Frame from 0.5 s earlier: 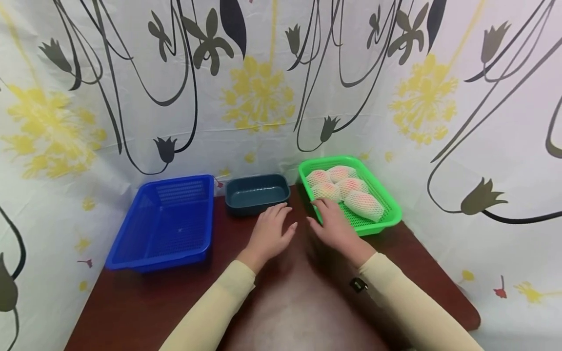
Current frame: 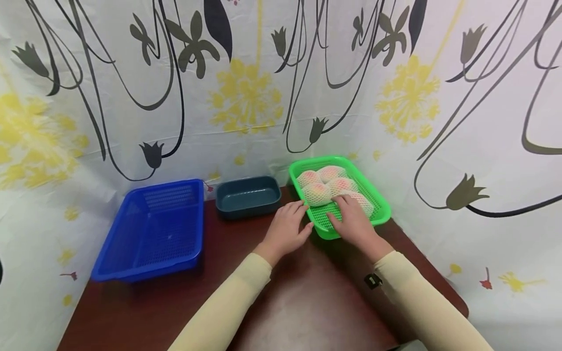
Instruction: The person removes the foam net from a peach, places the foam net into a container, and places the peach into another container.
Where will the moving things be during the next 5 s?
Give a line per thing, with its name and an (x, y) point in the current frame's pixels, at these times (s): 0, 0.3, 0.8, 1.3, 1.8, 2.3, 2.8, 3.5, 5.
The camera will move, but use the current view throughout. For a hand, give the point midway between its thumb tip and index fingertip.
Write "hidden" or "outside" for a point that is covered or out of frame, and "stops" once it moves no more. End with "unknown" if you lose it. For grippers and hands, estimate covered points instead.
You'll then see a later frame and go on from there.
pink-yellow peach: (359, 201) (359, 201) (349, 200) (349, 199) (345, 199) (343, 201) (344, 201) (343, 195) (267, 217)
white foam net: (362, 203) (362, 203) (347, 200) (347, 199) (344, 199) (342, 201) (342, 200) (342, 194) (264, 216)
left hand: (316, 215) (329, 216) (343, 216) (344, 216) (344, 216) (343, 216) (343, 217) (340, 217) (247, 231)
right hand: (335, 207) (346, 203) (355, 194) (354, 196) (350, 202) (347, 205) (347, 203) (345, 195) (267, 223)

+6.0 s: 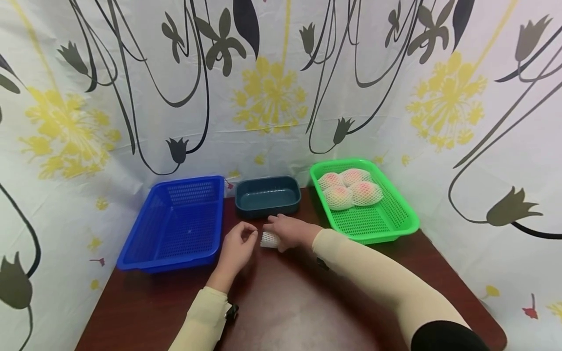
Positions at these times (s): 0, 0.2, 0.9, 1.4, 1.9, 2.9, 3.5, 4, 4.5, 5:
pink-yellow peach: (276, 239) (275, 240) (275, 236) (280, 235) (281, 235) (279, 233) (279, 220) (283, 216) (278, 223) (276, 224)
white foam net: (271, 240) (271, 241) (271, 237) (277, 236) (279, 235) (276, 234) (277, 221) (280, 217) (276, 224) (274, 225)
left hand: (261, 230) (261, 230) (260, 227) (259, 227) (258, 228) (259, 228) (259, 226) (265, 224) (271, 223) (274, 225)
right hand: (275, 240) (275, 240) (272, 237) (286, 228) (284, 232) (283, 233) (282, 220) (285, 216) (281, 223) (278, 225)

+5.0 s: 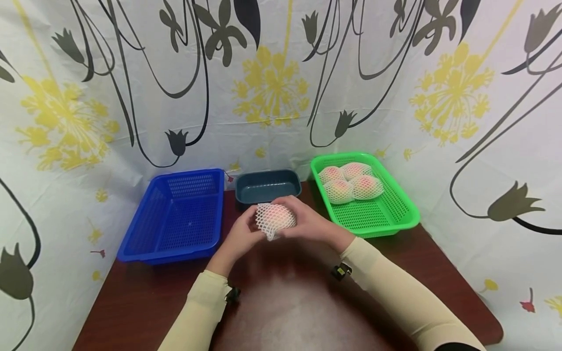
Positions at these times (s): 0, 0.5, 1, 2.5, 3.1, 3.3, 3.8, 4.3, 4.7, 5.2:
pink-yellow peach: (277, 218) (276, 220) (276, 219) (266, 220) stops
white foam net: (275, 219) (274, 221) (275, 220) (293, 221) (290, 207) (287, 198) (279, 176) (271, 173) (271, 173) (271, 179)
right hand: (279, 220) (278, 221) (279, 221) (300, 220) (300, 208) (298, 198) (291, 178) (284, 172) (284, 174) (284, 178)

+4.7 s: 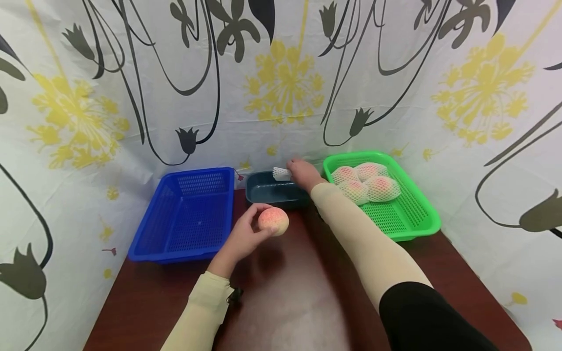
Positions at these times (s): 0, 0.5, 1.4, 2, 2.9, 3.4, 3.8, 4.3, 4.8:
pink-yellow peach: (273, 222) (274, 222) (271, 221) (270, 219) (267, 219) (267, 219) (268, 220) (266, 223) (261, 220)
white foam net: (283, 174) (283, 179) (283, 187) (284, 191) (284, 191) (291, 193) stops
left hand: (279, 218) (279, 217) (277, 217) (276, 215) (273, 215) (273, 215) (274, 217) (273, 220) (268, 219)
right hand: (295, 174) (295, 178) (296, 190) (293, 194) (292, 189) (293, 191) (296, 212) (299, 228) (299, 229)

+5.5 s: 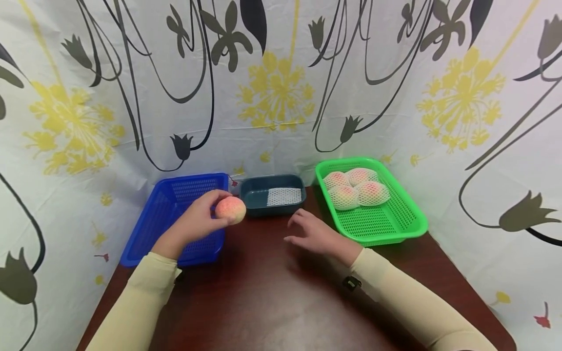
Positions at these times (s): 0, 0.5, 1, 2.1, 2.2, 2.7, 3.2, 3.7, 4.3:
pink-yellow peach: (230, 211) (214, 201) (199, 192) (174, 182) (174, 183) (180, 193) (180, 199) stops
left hand: (237, 208) (221, 198) (205, 190) (177, 177) (178, 178) (183, 190) (181, 195) stops
right hand: (292, 234) (293, 236) (293, 237) (296, 239) (296, 239) (297, 242) (296, 244) stops

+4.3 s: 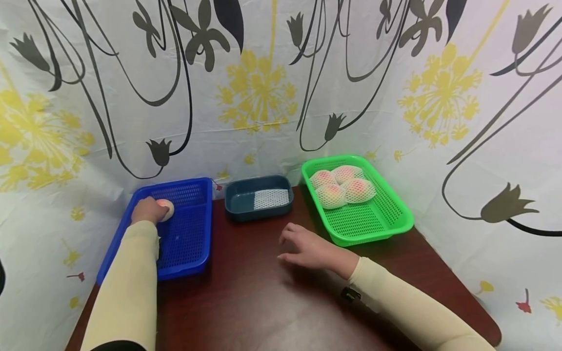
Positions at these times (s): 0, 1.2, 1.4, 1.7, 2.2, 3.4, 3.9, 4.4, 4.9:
left hand: (163, 207) (223, 196) (238, 204) (260, 222) (267, 233) (308, 220) (336, 221) (357, 220) (360, 220)
right hand: (285, 252) (287, 247) (287, 246) (288, 244) (289, 244) (330, 218) (349, 213) (359, 203) (363, 193)

